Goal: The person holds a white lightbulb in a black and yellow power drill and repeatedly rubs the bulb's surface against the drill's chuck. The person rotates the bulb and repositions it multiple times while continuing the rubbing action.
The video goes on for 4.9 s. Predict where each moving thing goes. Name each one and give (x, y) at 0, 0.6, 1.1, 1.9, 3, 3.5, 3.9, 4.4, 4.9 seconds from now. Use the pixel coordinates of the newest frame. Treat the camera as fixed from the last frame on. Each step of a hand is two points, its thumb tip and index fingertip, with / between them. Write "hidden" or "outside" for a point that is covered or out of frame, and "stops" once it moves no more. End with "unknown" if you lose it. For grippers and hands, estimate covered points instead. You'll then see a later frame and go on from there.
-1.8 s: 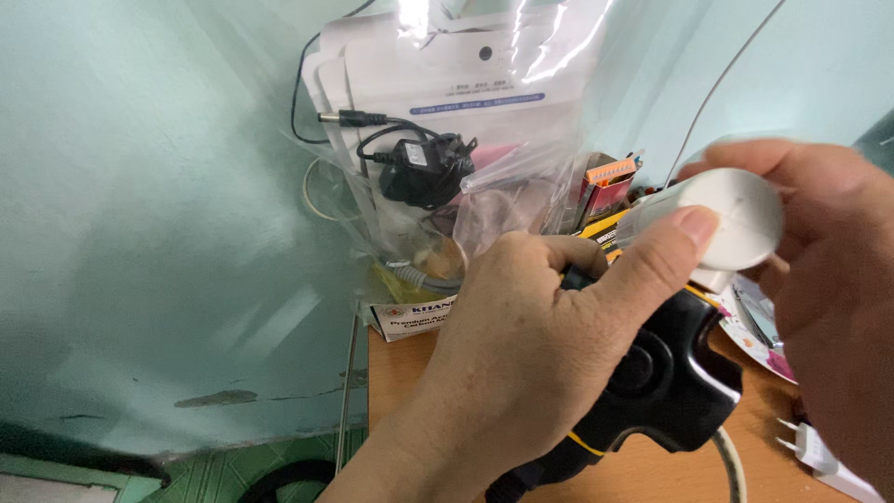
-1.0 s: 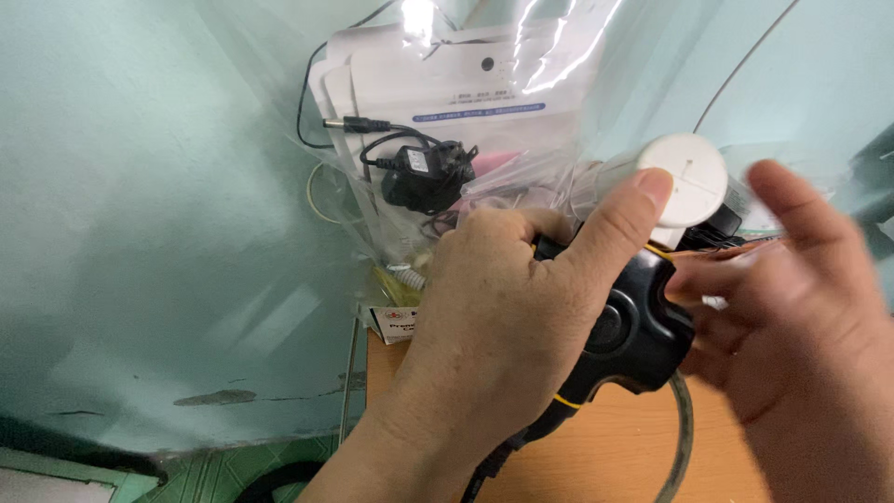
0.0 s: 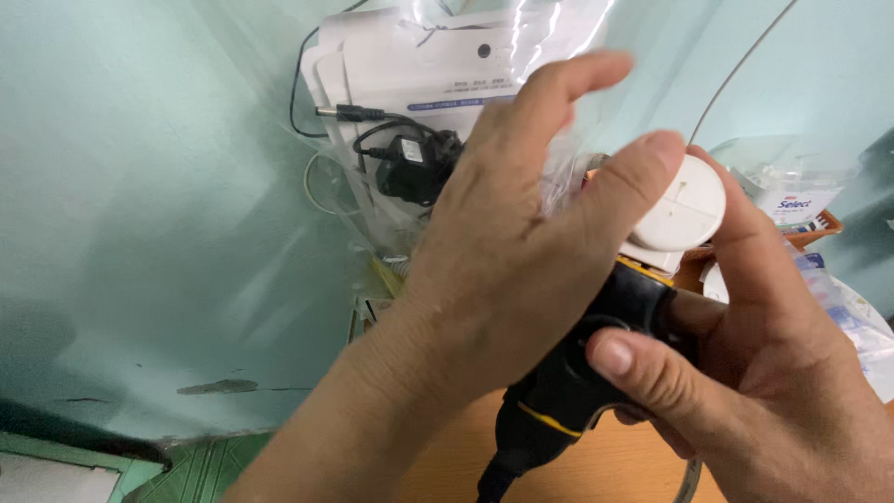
white plug-in light bulb: (673, 205) (673, 194) (638, 223) (619, 226) (619, 270) (625, 258) (663, 231) (655, 202) (752, 235)
black and yellow drill-like socket body: (590, 349) (593, 343) (584, 357) (550, 361) (563, 393) (560, 382) (576, 354) (597, 349) (656, 388)
left hand: (666, 146)/(618, 118) (661, 149)/(666, 159) (627, 162)/(640, 182) outside (590, 12)/(624, 97) (580, 29)/(620, 105) (639, 186)/(645, 260) (646, 237)/(621, 307) (759, 276)/(692, 354)
right hand: (608, 337)/(677, 170) (602, 342)/(666, 140) (587, 364)/(665, 177) (566, 370)/(648, 161) (575, 414)/(614, 209) (577, 398)/(647, 177) (597, 360)/(678, 167) (761, 213)/(737, 177) (758, 192)/(719, 150)

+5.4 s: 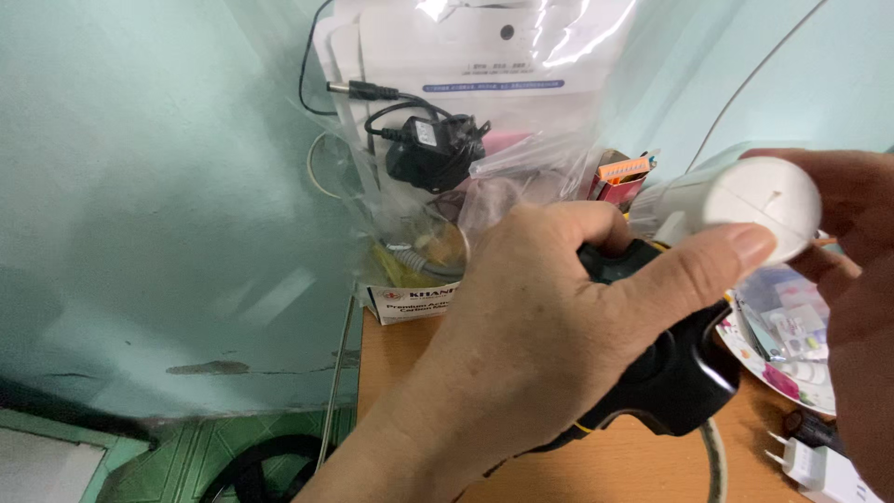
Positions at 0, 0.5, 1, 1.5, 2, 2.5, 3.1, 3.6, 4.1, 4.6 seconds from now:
white plug-in light bulb: (740, 210) (727, 234) (777, 217) (697, 175) (659, 212) (682, 188) (613, 233) (616, 226) (656, 180) (659, 184)
black and yellow drill-like socket body: (654, 356) (642, 372) (666, 371) (652, 338) (577, 366) (597, 357) (529, 412) (532, 395) (601, 376) (595, 381)
left hand: (757, 244)/(691, 322) (737, 275)/(671, 344) (767, 260)/(703, 315) (668, 171)/(654, 234) (603, 66)/(628, 141) (671, 109)/(659, 147) outside/(491, 6) outside/(542, 32) (637, 221)/(586, 156) (651, 221)/(646, 147)
right hand: (828, 206)/(783, 179) (809, 226)/(790, 180) (881, 163)/(833, 139) (707, 216)/(709, 136) (589, 295)/(673, 152) (606, 278)/(743, 102) (536, 337)/(664, 124) (541, 328)/(660, 146) (591, 257)/(687, 125) (587, 281)/(682, 133)

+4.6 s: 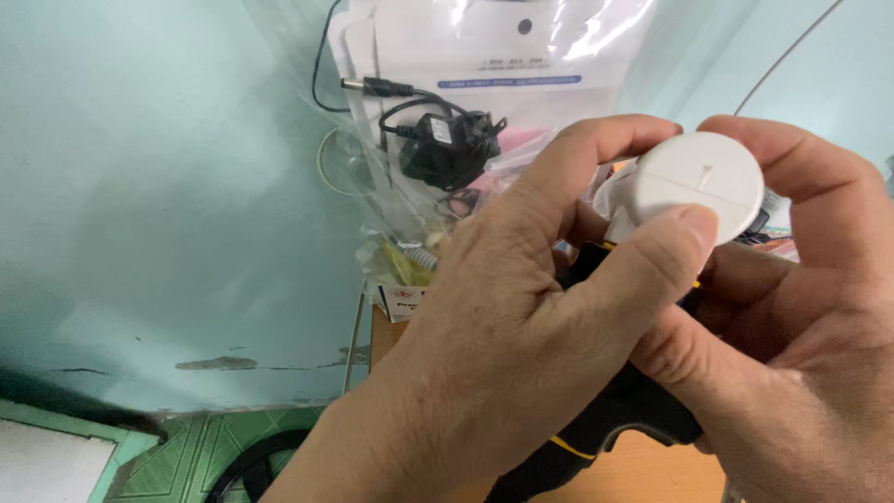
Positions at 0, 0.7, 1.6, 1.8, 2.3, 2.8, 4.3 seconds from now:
white plug-in light bulb: (693, 187) (691, 196) (767, 222) (723, 184) (703, 180) (695, 190) (641, 215)
black and yellow drill-like socket body: (624, 388) (626, 405) (709, 426) (677, 383) (666, 386) (661, 390) (570, 371)
left hand: (694, 227)/(679, 149) (710, 234)/(707, 154) (810, 258)/(760, 180) (747, 245)/(702, 121) (736, 230)/(694, 104) (725, 244)/(699, 143) (586, 69)/(588, 140)
right hand: (615, 285)/(714, 134) (629, 324)/(727, 140) (863, 91)/(767, 69) (847, 163)/(762, 131) (774, 182)/(736, 154) (760, 189)/(727, 178) (614, 318)/(669, 155)

